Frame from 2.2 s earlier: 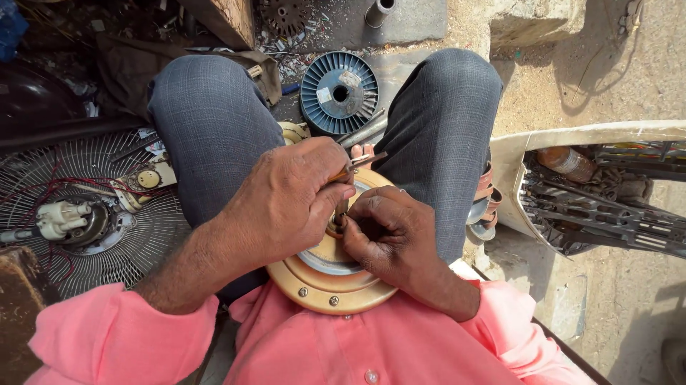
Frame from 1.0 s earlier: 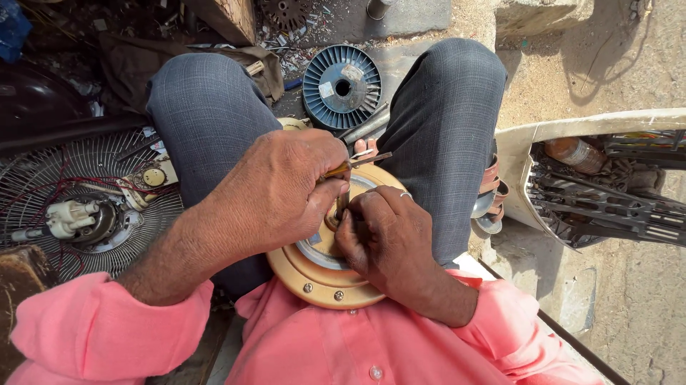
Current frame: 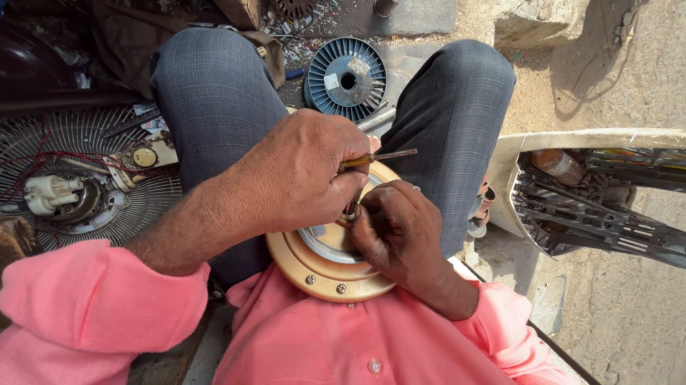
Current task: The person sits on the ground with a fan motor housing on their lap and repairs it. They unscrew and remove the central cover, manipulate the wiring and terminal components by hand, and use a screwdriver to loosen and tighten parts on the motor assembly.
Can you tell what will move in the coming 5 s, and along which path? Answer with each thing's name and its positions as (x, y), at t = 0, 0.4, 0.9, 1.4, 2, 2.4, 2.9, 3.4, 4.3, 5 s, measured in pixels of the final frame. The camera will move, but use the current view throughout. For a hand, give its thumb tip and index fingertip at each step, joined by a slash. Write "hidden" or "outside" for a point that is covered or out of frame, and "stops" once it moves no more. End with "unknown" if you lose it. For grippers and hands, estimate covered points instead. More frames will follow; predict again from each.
small amber-handled screwdriver: (371, 158) (367, 148) (370, 150) (365, 148) (371, 146) (362, 144) (363, 147) (360, 150) (313, 168) (306, 166)
left hand: (362, 173)/(360, 163) (353, 166)/(346, 165) (355, 164)/(347, 163) (346, 170)/(346, 166) (350, 165)/(345, 163) (345, 170)/(341, 171) (348, 160)/(342, 158) (352, 171)/(346, 158) (331, 186)/(332, 162) (329, 184)/(325, 172)
right hand: (356, 215)/(368, 209) (356, 207)/(365, 199) (357, 205)/(362, 197) (361, 208)/(365, 198) (360, 200)/(366, 197) (357, 201)/(360, 186) (364, 194)/(372, 199) (368, 197)/(371, 194) (356, 193)/(360, 190) (360, 203)/(370, 194)

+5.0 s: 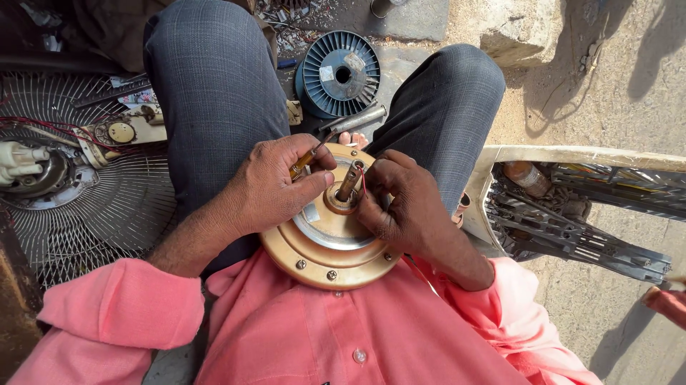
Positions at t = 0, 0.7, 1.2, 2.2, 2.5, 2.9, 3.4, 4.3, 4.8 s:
small amber-handled screwdriver: (307, 158) (305, 158) (303, 159) (332, 233) (312, 227) (287, 219) (312, 213) (312, 216) (308, 207)
left hand: (329, 179)/(324, 166) (328, 179)/(322, 168) (328, 177)/(322, 167) (333, 226)/(354, 198) (329, 234)/(354, 210) (279, 231)/(285, 185) (306, 237)/(302, 207) (312, 234)/(304, 206) (301, 223)/(303, 191)
right hand: (359, 199)/(369, 191) (368, 187)/(374, 187) (373, 203)/(374, 195) (372, 240)/(374, 216) (371, 172)/(351, 146) (353, 181)/(336, 168) (347, 177)/(338, 158) (344, 178)/(343, 153) (348, 181)/(345, 159)

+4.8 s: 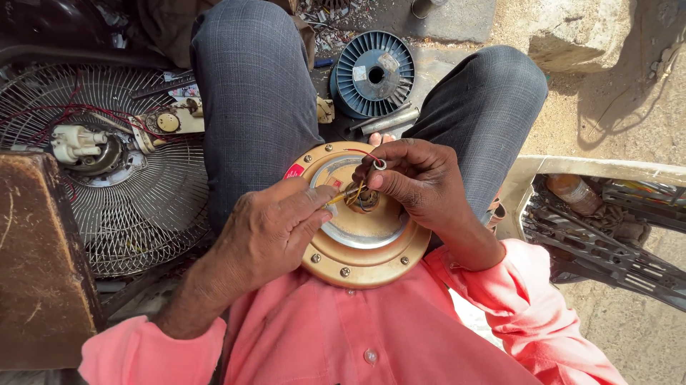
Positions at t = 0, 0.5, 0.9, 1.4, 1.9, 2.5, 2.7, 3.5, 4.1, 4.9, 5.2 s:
small amber-handled screwdriver: (333, 200) (336, 190) (334, 187) (334, 188) (333, 182) (342, 189) (335, 195) (337, 204) (340, 196) (345, 189) (346, 183)
left hand: (326, 214)/(330, 184) (324, 201)/(336, 181) (323, 194)/(333, 178) (324, 205)/(326, 181) (321, 184)/(326, 173) (324, 190)/(331, 184) (324, 217)/(331, 190) (337, 227)/(326, 198) (332, 212)/(331, 179) (325, 203)/(326, 186) (324, 186)/(321, 180)
right hand: (375, 179)/(374, 157) (380, 181)/(371, 165) (371, 174)/(368, 164) (378, 176)/(365, 164) (382, 171)/(368, 159) (387, 167)/(364, 162) (389, 167)/(366, 161) (380, 163)/(368, 148) (383, 165)/(366, 159) (389, 164)/(368, 159) (392, 164)/(373, 157)

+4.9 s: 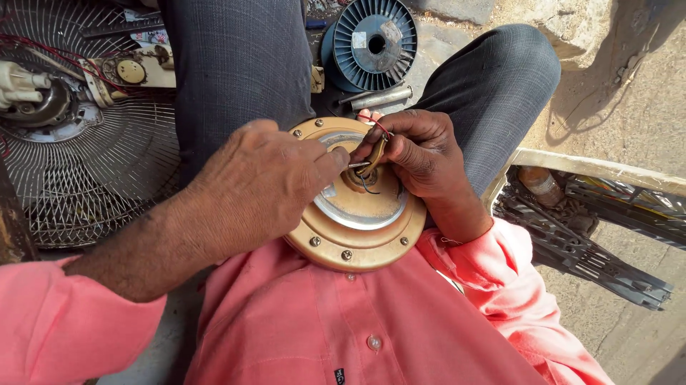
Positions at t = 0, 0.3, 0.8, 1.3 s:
small amber-handled screwdriver: (348, 166) (353, 159) (334, 162) (341, 154)
left hand: (326, 179)/(326, 161) (329, 159)/(325, 153) (328, 181)/(306, 177) (332, 155)/(316, 148)
right hand: (399, 143)/(372, 136) (401, 144)/(378, 135) (371, 141)/(364, 135) (372, 148)/(365, 134)

